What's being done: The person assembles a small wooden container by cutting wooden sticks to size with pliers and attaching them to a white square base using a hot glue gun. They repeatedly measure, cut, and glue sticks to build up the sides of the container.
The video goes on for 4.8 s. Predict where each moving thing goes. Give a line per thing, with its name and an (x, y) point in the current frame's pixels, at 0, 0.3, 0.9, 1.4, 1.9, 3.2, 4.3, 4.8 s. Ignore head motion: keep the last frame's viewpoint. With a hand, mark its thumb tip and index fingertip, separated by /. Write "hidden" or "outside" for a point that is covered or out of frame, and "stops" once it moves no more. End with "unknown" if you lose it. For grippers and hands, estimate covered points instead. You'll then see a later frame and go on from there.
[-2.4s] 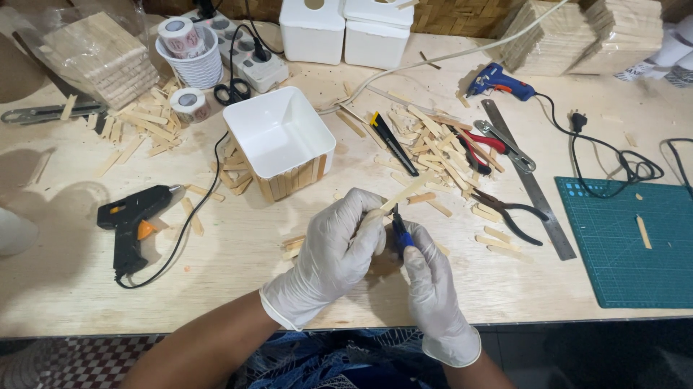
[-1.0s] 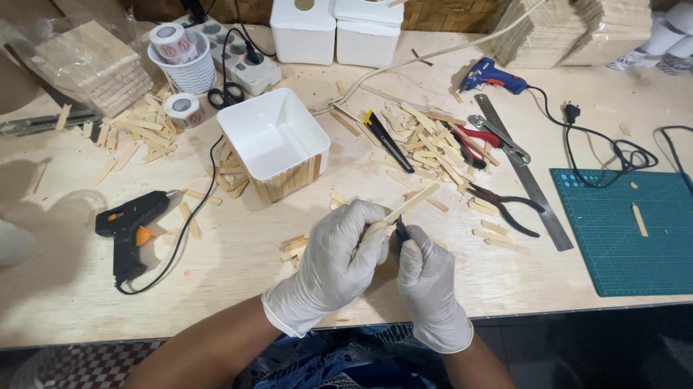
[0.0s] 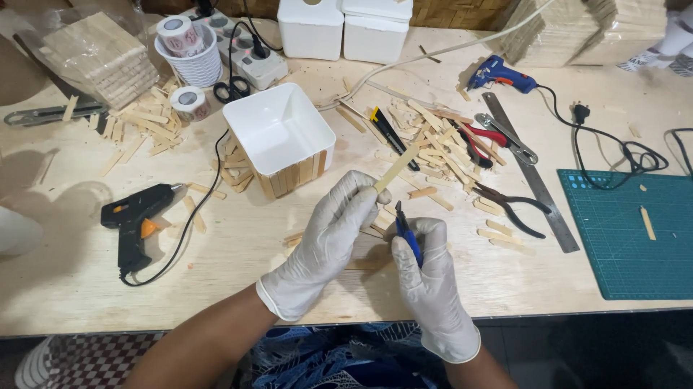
flat wooden craft stick: (392, 173) (396, 188) (393, 188) (394, 186) (389, 184) (388, 185) (384, 187) (383, 191)
left hand: (372, 190)/(384, 206) (380, 205)/(381, 218) (379, 207)/(380, 215) (378, 208)/(379, 215) (373, 202)/(374, 213) (372, 204)/(374, 214) stops
right hand: (398, 241)/(399, 234) (398, 241)/(400, 229) (397, 239)/(398, 229) (400, 239)/(395, 225) (398, 239)/(392, 221) (397, 240)/(389, 225) (393, 238)/(398, 218) (392, 236)/(388, 213)

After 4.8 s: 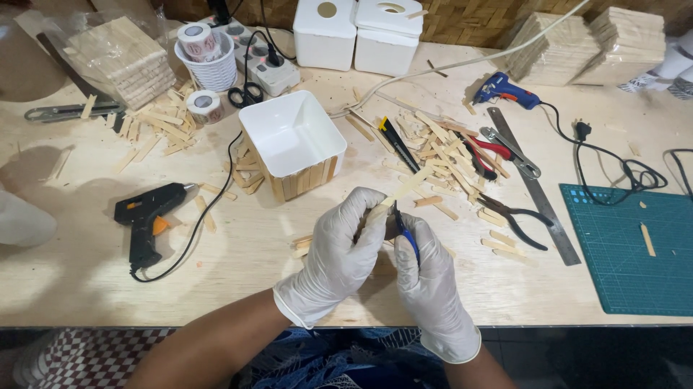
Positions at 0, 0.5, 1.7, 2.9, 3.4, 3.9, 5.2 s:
flat wooden craft stick: (395, 196) (396, 198) (398, 204) (396, 206) (395, 205) (395, 210) (401, 189)
right hand: (401, 240)/(397, 218) (399, 237)/(394, 225) (393, 247)/(406, 226) (398, 247)/(400, 217) (397, 246)/(395, 226) (399, 241)/(400, 231) (401, 251)/(404, 252)

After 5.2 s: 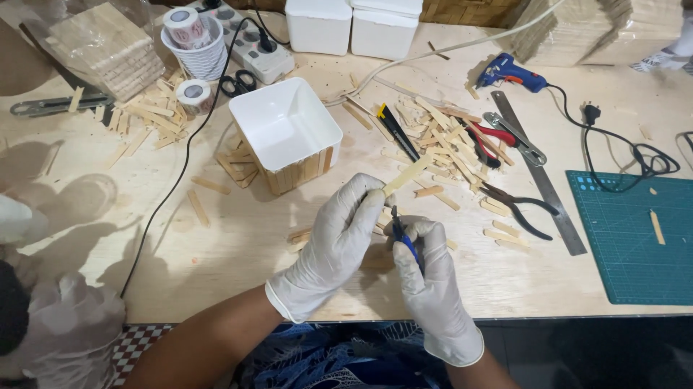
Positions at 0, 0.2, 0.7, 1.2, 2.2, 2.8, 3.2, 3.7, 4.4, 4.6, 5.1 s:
blue-handled cutting pliers: (402, 236) (407, 231) (406, 229) (406, 232) (407, 234) (407, 233) (408, 233) (407, 234) (420, 244) (461, 204) (463, 156)
flat wooden craft stick: (398, 182) (400, 187) (399, 192) (398, 194) (400, 197) (401, 199) (402, 198) (403, 201) (387, 177) (398, 181) (397, 192)
left hand: (378, 193)/(382, 208) (381, 200)/(380, 214) (384, 208)/(381, 219) (382, 207)/(378, 221) (384, 212)/(378, 224) (386, 214)/(381, 225) (386, 214)/(382, 225) (388, 216)/(381, 228) (372, 196)/(375, 206) (382, 195)/(388, 202) (390, 197)/(389, 208)
right hand: (399, 245)/(403, 246) (403, 240)/(405, 234) (402, 238)/(408, 231) (400, 237)/(405, 216) (398, 239)/(405, 237) (397, 239)/(404, 222) (398, 238)/(397, 211) (399, 231)/(400, 228) (396, 246)/(402, 234) (423, 208)/(431, 201) (406, 179)/(422, 162)

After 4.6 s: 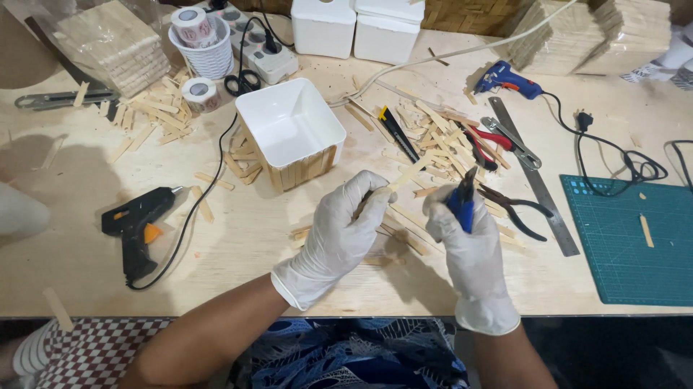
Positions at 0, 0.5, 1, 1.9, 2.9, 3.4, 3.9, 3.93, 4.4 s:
blue-handled cutting pliers: (463, 201) (465, 155) (512, 140) (420, 183) (434, 198) stops
flat wooden craft stick: (403, 179) (401, 190) (384, 190) (381, 182) (387, 185) (397, 180) (332, 150) (329, 151) outside
left hand: (387, 192)/(393, 199) (395, 194)/(394, 205) (387, 188)/(388, 201) (385, 175)/(385, 166) (389, 185)/(385, 166) (395, 191)/(393, 178) (327, 161)/(343, 160) (323, 161)/(340, 155) outside
right hand: (425, 206)/(433, 200) (409, 178)/(425, 162) (468, 155)/(483, 137) (412, 199)/(419, 173) (382, 206)/(395, 204) (388, 201)/(402, 204) (398, 196)/(395, 207) (395, 197)/(393, 209) (219, 278)/(226, 252)

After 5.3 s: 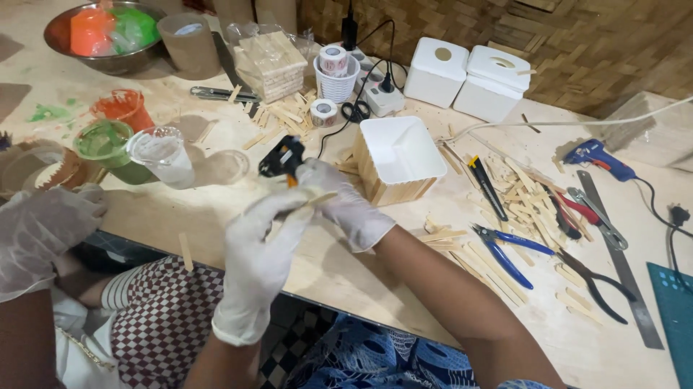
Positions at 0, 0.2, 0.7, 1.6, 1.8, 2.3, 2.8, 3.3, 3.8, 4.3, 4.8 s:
flat wooden craft stick: (312, 203) (316, 123) (326, 95) (325, 100) (325, 101) (325, 101) (323, 103) (297, 86) (358, 152) (468, 154) (510, 167)
black hot glue gun with orange trigger: (283, 160) (349, 122) (380, 112) (375, 115) (374, 115) (375, 115) (369, 122) (324, 155) (331, 195) (326, 188) (326, 188)
left hand: (312, 209)/(311, 196) (314, 133)/(310, 120) (325, 117)/(318, 108) (324, 122)/(316, 112) (325, 123)/(317, 111) (322, 123)/(316, 112) (320, 123)/(312, 111) (297, 112)/(291, 103) (346, 156)/(338, 147) (469, 178)/(461, 169) (507, 191)/(505, 165)
right hand: (295, 196)/(295, 183) (332, 147)/(337, 150) (366, 132)/(356, 134) (364, 133)/(362, 145) (362, 133)/(363, 148) (364, 129)/(367, 147) (357, 129)/(361, 137) (332, 175)/(337, 162) (323, 201)/(332, 185) (458, 182)/(453, 184) (507, 190)/(507, 191)

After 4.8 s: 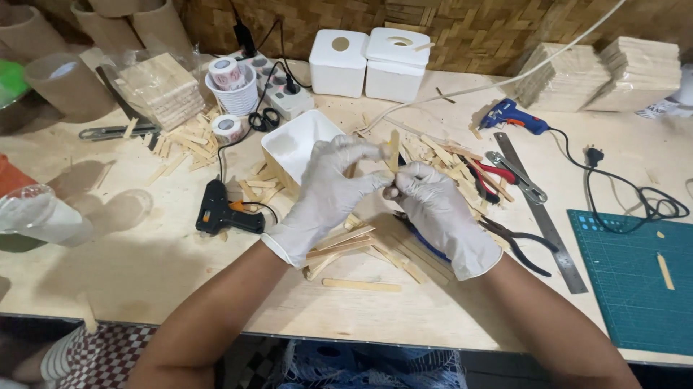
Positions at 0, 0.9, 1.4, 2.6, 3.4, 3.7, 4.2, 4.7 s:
flat wooden craft stick: (394, 152) (453, 167) (403, 168) (386, 167) (379, 176) (378, 176) (379, 179) (380, 191)
white square container clad with sticks: (304, 151) (364, 161) (364, 166) (361, 174) (358, 175) (358, 176) (365, 173) (367, 167)
left hand: (389, 180)/(382, 153) (373, 177)/(374, 148) (374, 181)/(383, 151) (371, 170)/(381, 157) (371, 165)/(371, 157) (371, 166)/(371, 157) (369, 174)/(371, 162) (375, 192)/(369, 172)
right hand: (396, 176)/(398, 177) (427, 175)/(437, 169) (417, 180)/(421, 179) (403, 190)/(404, 186) (398, 203)/(399, 194) (397, 195)/(397, 190) (391, 189)/(411, 178) (390, 197)/(411, 184)

